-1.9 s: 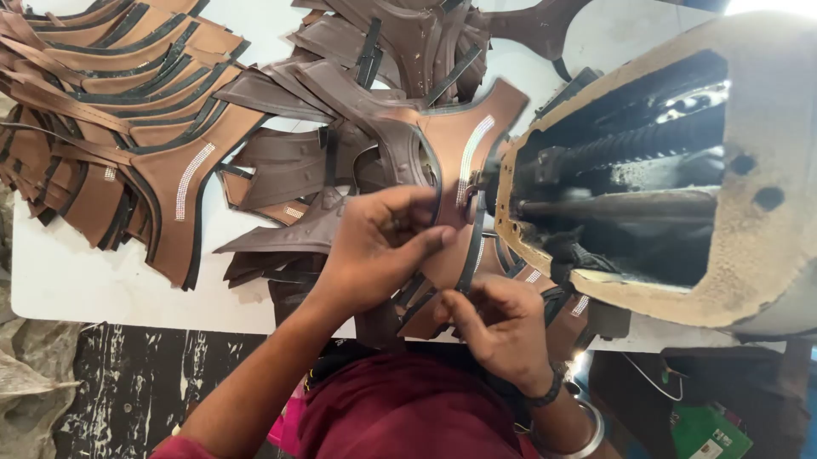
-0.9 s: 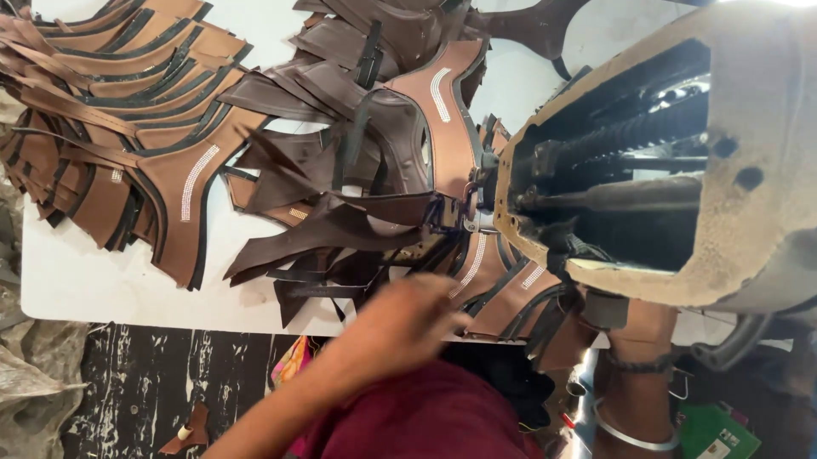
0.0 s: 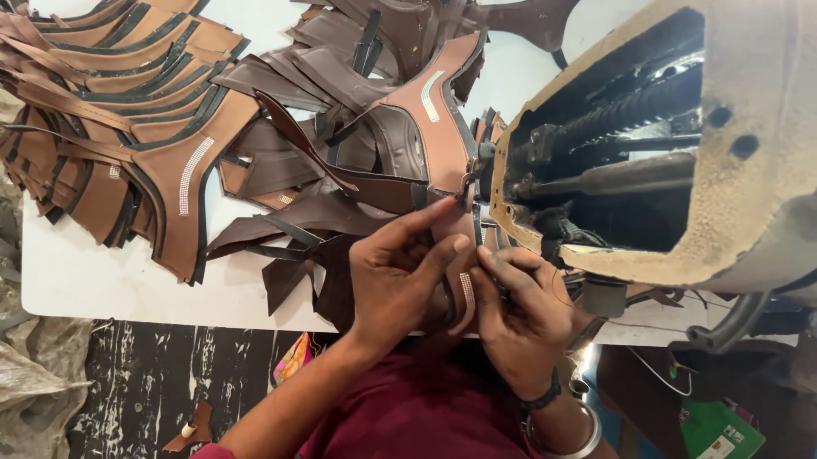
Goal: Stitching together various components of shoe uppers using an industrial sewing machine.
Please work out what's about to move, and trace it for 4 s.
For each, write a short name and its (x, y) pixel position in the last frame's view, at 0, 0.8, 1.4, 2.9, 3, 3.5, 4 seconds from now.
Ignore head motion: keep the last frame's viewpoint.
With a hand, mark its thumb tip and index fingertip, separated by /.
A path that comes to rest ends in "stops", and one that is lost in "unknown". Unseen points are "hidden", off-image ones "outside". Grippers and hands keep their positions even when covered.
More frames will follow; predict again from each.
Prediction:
brown Y-shaped sandal upper with rhinestone strip: (457, 293) (453, 306) (454, 245) (430, 162) (430, 164) (423, 202) (426, 218)
left hand: (457, 242)/(450, 203) (459, 223)/(450, 170) (451, 257)/(447, 187) (440, 172)/(440, 118) (436, 174)/(431, 125) (435, 208)/(418, 160) (434, 220)/(437, 205)
right hand: (476, 272)/(487, 249) (495, 332)/(490, 313) (495, 290)/(487, 265) (526, 241)/(471, 188) (528, 253)/(476, 194) (545, 260)/(539, 232) (563, 271)/(577, 258)

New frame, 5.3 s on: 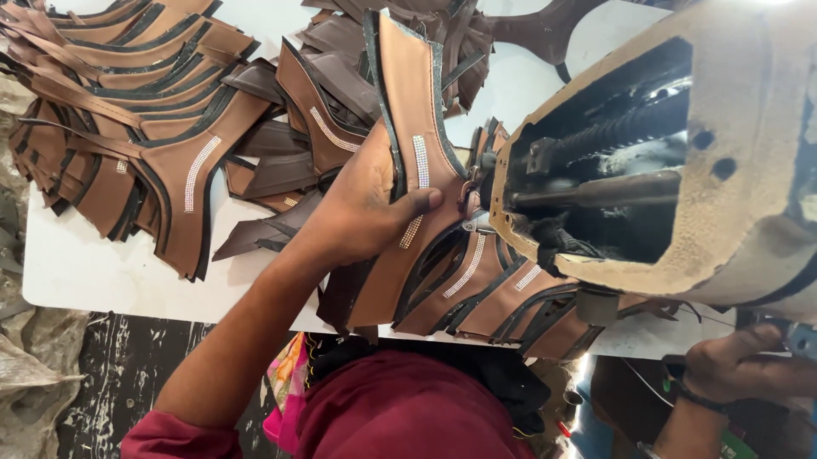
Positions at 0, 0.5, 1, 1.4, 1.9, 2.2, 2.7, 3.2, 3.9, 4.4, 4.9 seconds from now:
brown Y-shaped sandal upper with rhinestone strip: (428, 191) (436, 213) (431, 213) (433, 179) (464, 124) (487, 81) (378, 87) (328, 210) (311, 201) stops
brown Y-shaped sandal upper with rhinestone strip: (325, 134) (325, 134) (325, 134) (325, 134) (325, 134) (325, 134) (334, 233) (342, 327) (422, 316) (418, 317) (409, 311)
left hand: (435, 195)/(422, 110) (450, 221)/(439, 190) (445, 257)/(416, 227) (445, 241)/(428, 219) (440, 247)/(438, 194) (449, 207)/(460, 160) (446, 177)/(427, 159) (434, 305)/(443, 288) (448, 225)/(447, 185) (441, 222)/(448, 196) (436, 213)/(445, 194)
right hand: (765, 328)/(813, 339) (512, 324)/(541, 283) (474, 320)/(477, 296) (472, 304)/(476, 279) (464, 270)/(466, 247) (469, 280)/(467, 261) (446, 291)/(444, 266) (373, 320)/(363, 266) (432, 376)/(447, 357) (440, 358)/(455, 354) (425, 359)/(440, 350)

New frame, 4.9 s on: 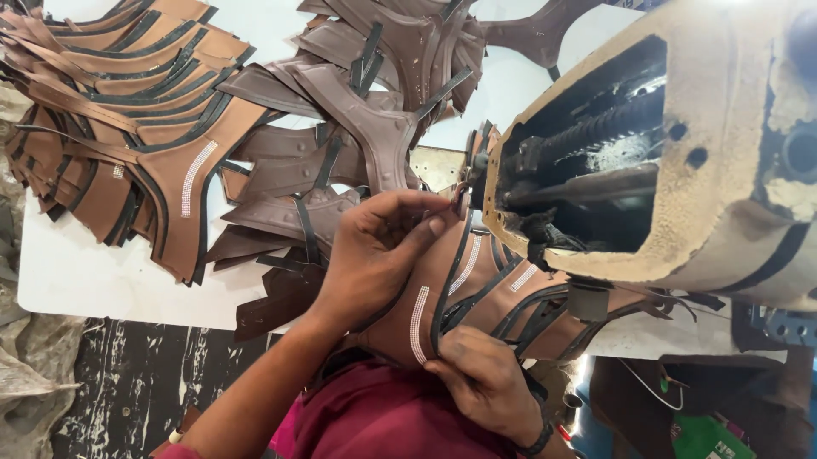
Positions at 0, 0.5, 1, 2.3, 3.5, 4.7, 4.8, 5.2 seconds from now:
brown Y-shaped sandal upper with rhinestone strip: (411, 319) (415, 281) (429, 232) (437, 100) (406, 91) stops
brown Y-shaped sandal upper with rhinestone strip: (467, 265) (467, 265) hidden hidden (445, 284) (435, 248) (434, 241) (431, 198)
left hand: (437, 222)/(446, 203) (439, 231)/(444, 186) (433, 278)/(425, 220) (441, 185)/(445, 157) (454, 311)/(437, 237) (438, 272)/(428, 206) (437, 271)/(433, 200) (433, 214)/(453, 149)
right hand: (426, 366)/(440, 357) (448, 349)/(458, 337) (470, 305)/(468, 285) (451, 260)/(439, 260) (459, 314)/(482, 279) (477, 303)/(478, 281) (478, 298)/(475, 275) (476, 270)/(471, 247)

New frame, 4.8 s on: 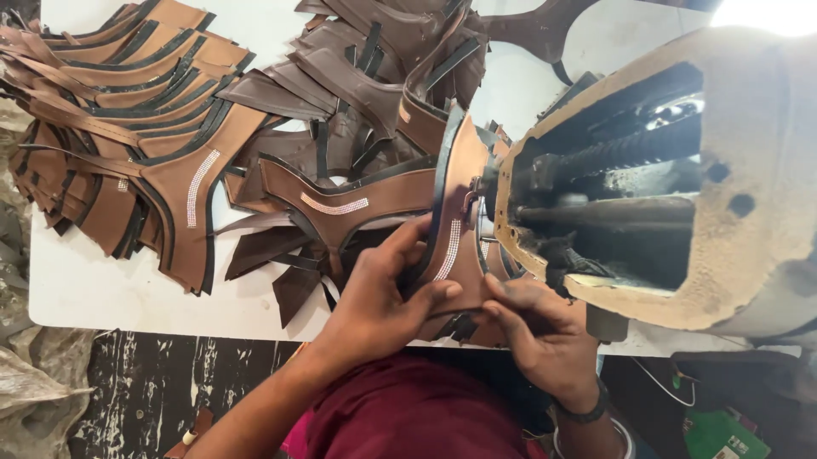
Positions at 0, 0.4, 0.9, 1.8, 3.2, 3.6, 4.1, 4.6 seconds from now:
brown Y-shaped sandal upper with rhinestone strip: (453, 261) (448, 221) (452, 177) (429, 209) (439, 201) (442, 222) (436, 232) (441, 225)
left hand: (454, 285)/(447, 213) (448, 229)/(468, 164) (451, 182)/(489, 130) (442, 217)/(424, 150) (450, 209)/(443, 129) (459, 228)/(439, 196) (445, 232)/(406, 196) (458, 268)/(431, 230)
right hand: (494, 308)/(490, 285) (491, 278)/(484, 256) (482, 265)/(481, 237) (539, 291)/(539, 278) (614, 389)/(624, 359) (499, 320)/(521, 269) (486, 325)/(484, 291) (496, 336)/(497, 309)

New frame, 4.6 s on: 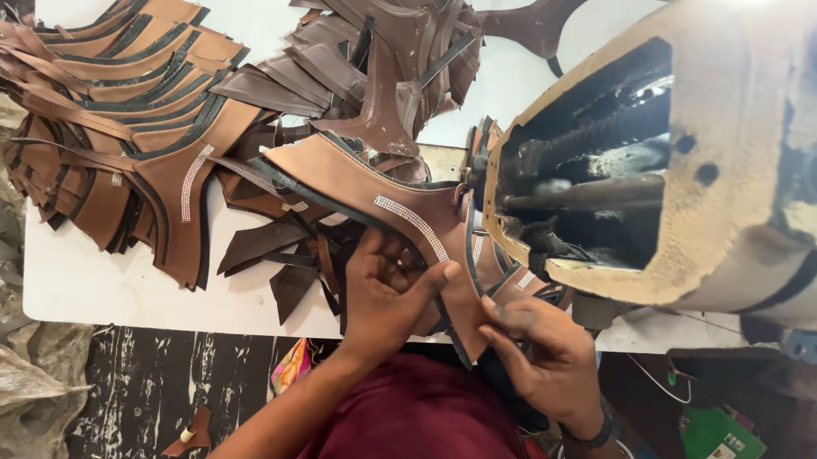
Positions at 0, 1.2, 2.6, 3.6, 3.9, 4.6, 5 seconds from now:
brown Y-shaped sandal upper with rhinestone strip: (291, 201) (291, 201) (383, 252) (421, 318) (424, 317) (419, 318) (424, 310)
brown Y-shaped sandal upper with rhinestone strip: (431, 223) (477, 100) (331, 183) (329, 203) stops
left hand: (448, 265)/(421, 227) (446, 206)/(459, 167) (373, 239)/(330, 241) (441, 247)/(440, 208) (444, 248)/(445, 209) (444, 241)/(448, 204) (447, 251)/(447, 203)
right hand: (486, 333)/(487, 307) (485, 300)/(485, 269) (351, 355)/(360, 285) (445, 369)/(471, 368) (445, 371)/(469, 372) (437, 375)/(468, 373) (447, 366)/(456, 331)

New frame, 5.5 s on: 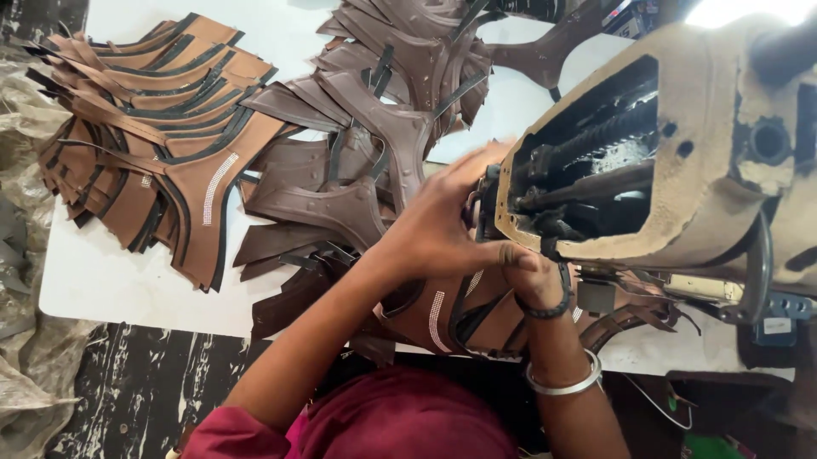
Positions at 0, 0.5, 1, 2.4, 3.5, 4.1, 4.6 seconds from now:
left hand: (529, 256)/(521, 152) (522, 256)/(518, 173) stops
right hand: (527, 249)/(479, 224) (518, 235)/(486, 206) (501, 221)/(492, 196) (505, 230)/(493, 199) (514, 225)/(503, 192) (498, 224)/(490, 203) (498, 224)/(494, 198)

